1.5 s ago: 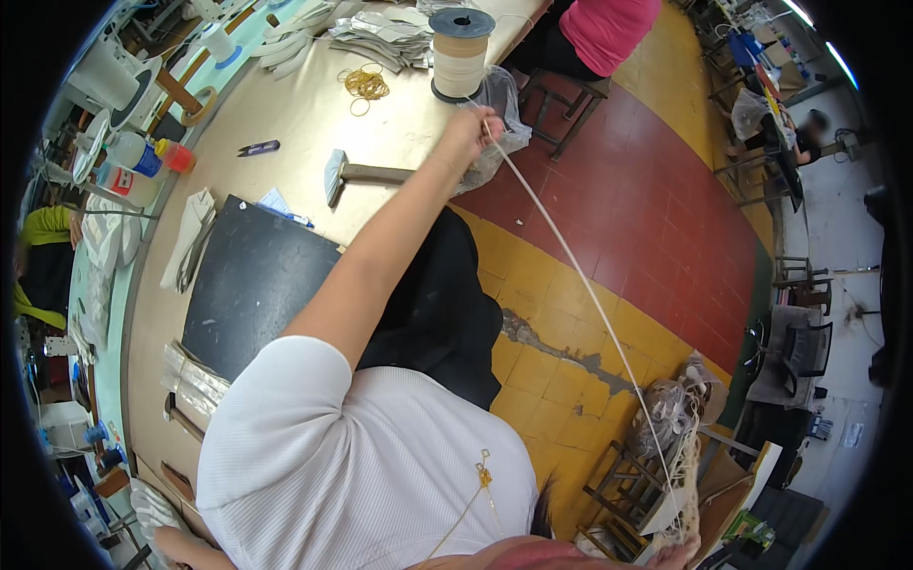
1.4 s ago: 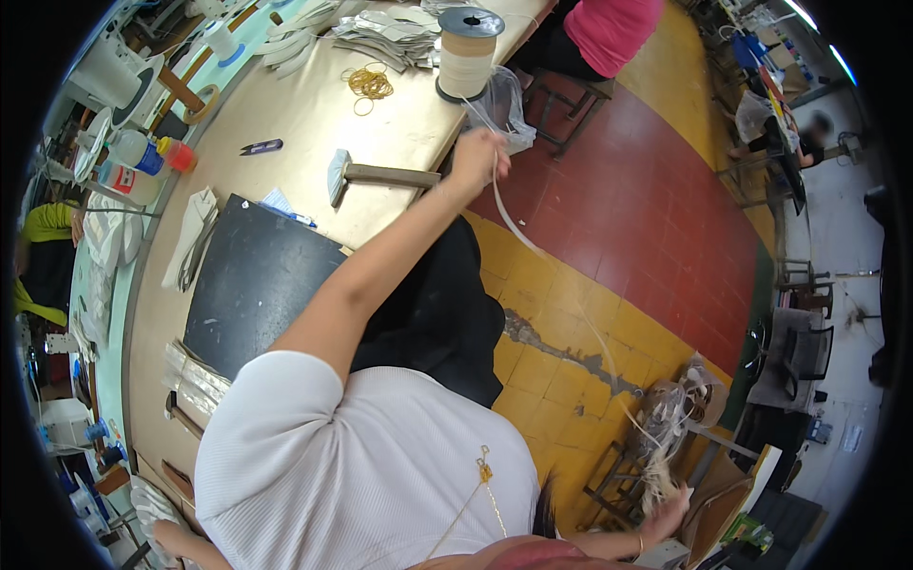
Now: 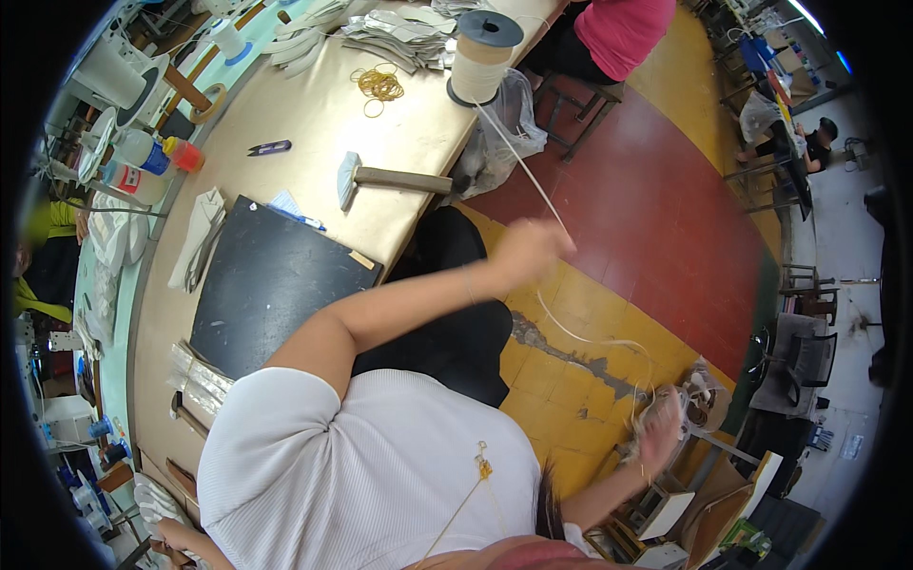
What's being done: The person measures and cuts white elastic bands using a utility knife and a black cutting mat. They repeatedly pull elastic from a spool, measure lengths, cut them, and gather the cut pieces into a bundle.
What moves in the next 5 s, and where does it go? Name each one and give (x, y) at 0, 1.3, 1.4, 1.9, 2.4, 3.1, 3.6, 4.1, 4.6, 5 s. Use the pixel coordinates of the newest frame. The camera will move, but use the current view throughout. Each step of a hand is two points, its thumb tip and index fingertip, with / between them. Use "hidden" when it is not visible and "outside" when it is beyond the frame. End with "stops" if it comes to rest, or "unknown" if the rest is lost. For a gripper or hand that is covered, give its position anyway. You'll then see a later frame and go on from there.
bundle of white elastic loops: (656, 420) (600, 329) (602, 337) (585, 312) (583, 310) (683, 466) (503, 177) (686, 425) (645, 415) (497, 171)
white elastic band strand: (556, 264) (557, 215) (553, 217) (553, 221) (550, 214) (572, 234) (544, 241) (604, 237) (540, 235) (554, 249)
left hand: (559, 251)/(566, 251) (534, 205)/(545, 215) (528, 191)/(542, 200) (537, 204)/(543, 199) (542, 210)/(550, 198) (508, 120)/(517, 126) (557, 454)/(553, 444) (531, 170)/(517, 212) (562, 212)/(567, 215) (571, 435)/(571, 427)
right hand: (678, 407)/(673, 392) (610, 335)/(593, 321) (603, 336)/(582, 322) (604, 338)/(583, 325) (599, 334)/(582, 327) (703, 514)/(704, 504) (530, 135)/(508, 145) (715, 475)/(715, 469) (670, 391)/(666, 377) (528, 140)/(513, 144)

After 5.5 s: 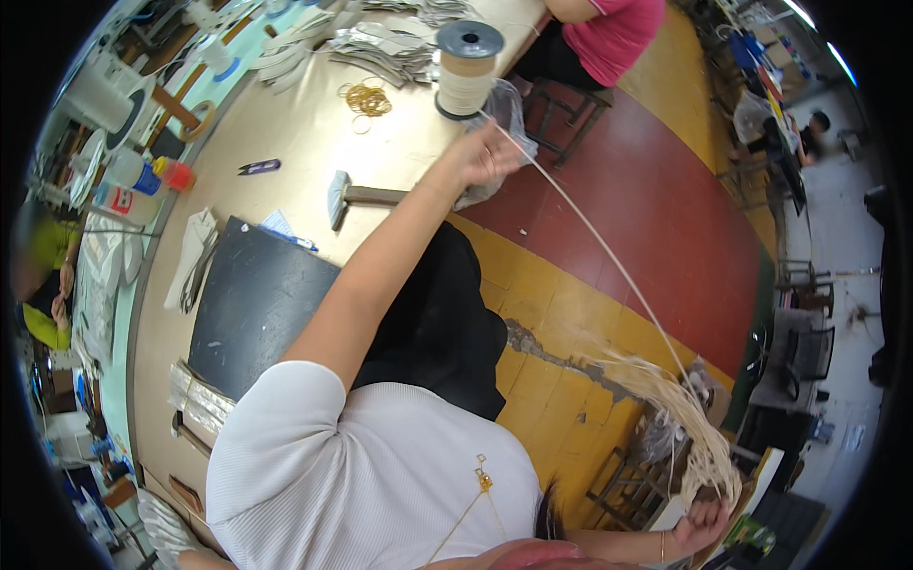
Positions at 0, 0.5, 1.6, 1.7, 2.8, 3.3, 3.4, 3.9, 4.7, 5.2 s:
bundle of white elastic loops: (702, 442) (579, 304) (661, 464) (650, 443) (524, 263) (547, 268) (542, 268) (538, 264) (544, 331) (556, 336)
white elastic band strand: (606, 249) (528, 215) (559, 291) (540, 285) (557, 314) (549, 313) (548, 316) (543, 311) (446, 140) (405, 119)
left hand: (490, 125)/(507, 138) (557, 348)/(560, 348) (509, 135)/(512, 145) (515, 153)/(517, 163) (553, 418)/(550, 413) (551, 400)/(582, 332) (551, 402)/(581, 331) (549, 404)/(583, 328) (410, 191)/(429, 106) (297, 194)/(322, 101)
right hand: (723, 503)/(722, 492) (609, 269)/(577, 265) (677, 487)/(683, 475) (671, 458)/(672, 446) (553, 254)/(536, 251) (571, 245)/(555, 237) (568, 245)/(552, 237) (566, 246)/(551, 238) (584, 327)/(578, 321) (595, 336)/(590, 332)

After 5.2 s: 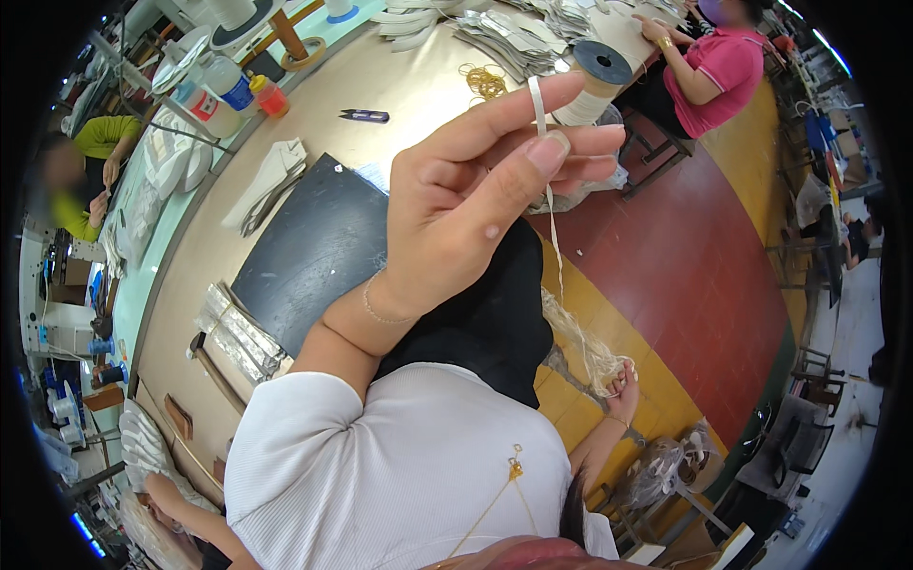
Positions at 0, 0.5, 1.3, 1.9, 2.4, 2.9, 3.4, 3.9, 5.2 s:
bundle of white elastic loops: (593, 356) (606, 332) (389, 285) (362, 292) (369, 287) (350, 292) (355, 289) (355, 295) (521, 196)
purple thread snips: (365, 115) (365, 115) (365, 115) (366, 115) (410, 210) (387, 269) (388, 263) (394, 208) (370, 157)
white elastic band strand: (539, 114) (586, 220) (451, 197) (469, 237) (486, 233) (475, 234) (474, 233) (519, 167) (519, 167)
left hand: (543, 144)/(567, 76) (582, 239)/(597, 237) (364, 215)/(392, 215) (340, 256)/(362, 262) (338, 283)/(355, 287) (335, 285)/(350, 280) (335, 278)/(350, 276) (271, 272)/(293, 277) (511, 219)/(508, 190)
right hand: (630, 366)/(625, 361) (596, 348)/(592, 336) (401, 129)/(408, 121) (383, 114)/(382, 110) (408, 227)/(393, 205) (393, 236)/(362, 252) (388, 244)/(362, 248) (370, 182)/(375, 179) (543, 243)/(564, 192)

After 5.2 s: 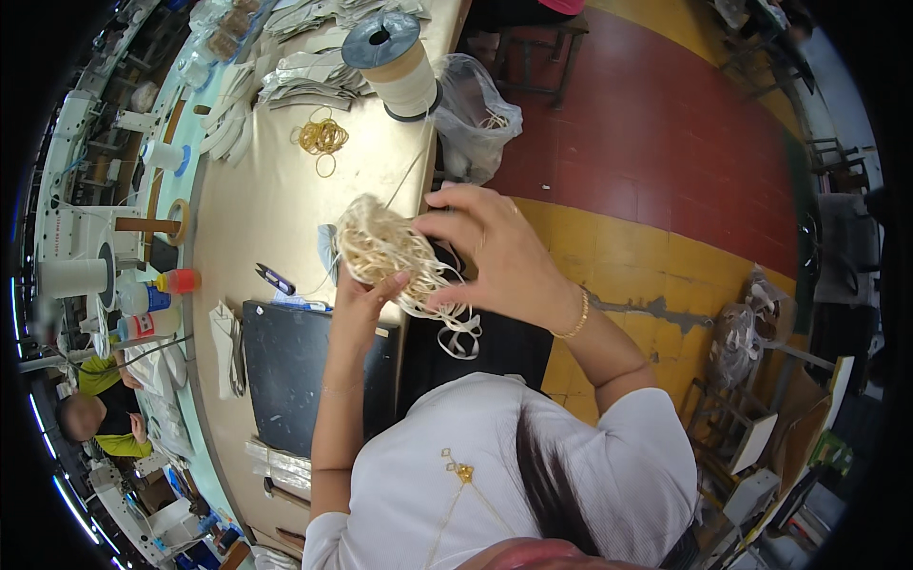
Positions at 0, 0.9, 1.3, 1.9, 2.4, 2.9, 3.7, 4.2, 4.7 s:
bundle of white elastic loops: (392, 254) (485, 110) hidden hidden hidden hidden hidden hidden hidden
left hand: (404, 273)/(390, 240) (352, 299)/(358, 285) (315, 328)/(309, 321) (263, 390)/(263, 363) (292, 396)/(291, 364) (291, 394)/(292, 356) (288, 397)/(291, 358) stops
right hand: (434, 295)/(420, 230) (477, 86)/(468, 97) (478, 116)/(483, 106) (542, 91)/(475, 66) (282, 297)/(269, 344) (287, 302)/(283, 327) stops

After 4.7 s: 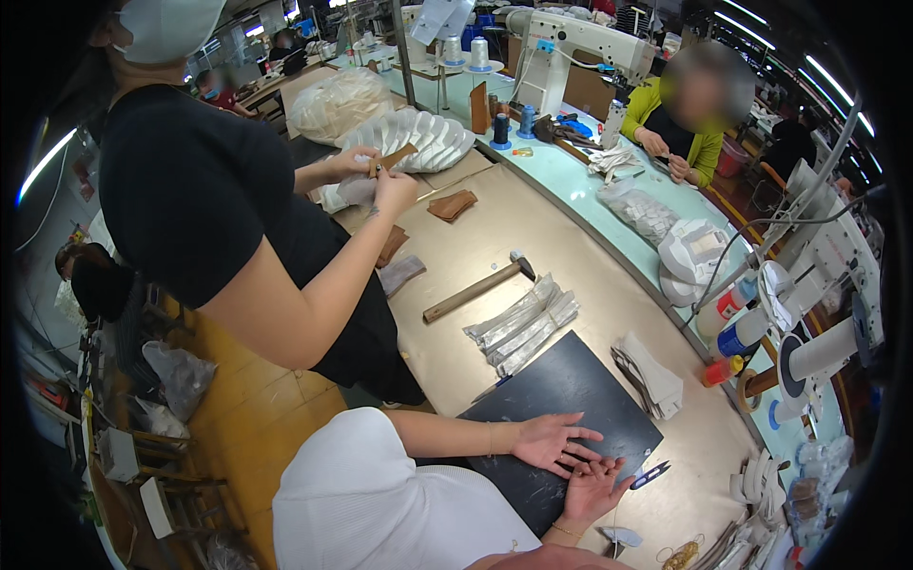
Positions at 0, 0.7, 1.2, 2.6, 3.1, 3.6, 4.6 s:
white elastic band strand: hidden hidden hidden (624, 549) (627, 459) (662, 454) (606, 323)
left hand: (581, 414)/(602, 440) (581, 410)/(603, 437) (578, 407)/(602, 437) (569, 399)/(593, 429) (571, 400)/(592, 431) (570, 407)/(591, 434) (580, 415)/(602, 437)
right hand: (634, 475)/(625, 458) (637, 479)/(626, 462) (643, 514)/(639, 461) (616, 510)/(616, 511) (621, 472)/(626, 470) (574, 340)/(581, 341) (603, 339)/(601, 345)

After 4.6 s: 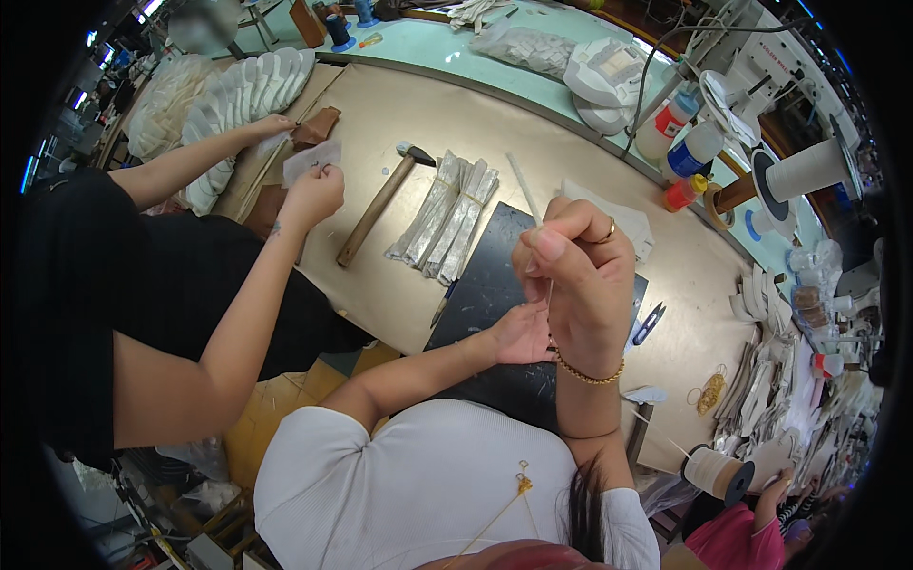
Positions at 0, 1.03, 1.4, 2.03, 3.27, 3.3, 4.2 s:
white elastic band strand: (535, 214) (477, 311) (510, 320) (543, 320) (543, 281) (545, 279) (515, 249)
left hand: (549, 294)/(582, 306) (416, 320)/(463, 308) (467, 325)/(475, 327) (463, 321)/(460, 315) (444, 271)/(445, 289) (443, 269)/(444, 288) (414, 225)/(429, 238)
right hand: (538, 240)/(538, 245) (536, 307)/(526, 299) (554, 312)/(545, 311) (586, 307)/(622, 329) (625, 279)/(638, 294) (625, 279)/(638, 293) (579, 284)/(585, 279)

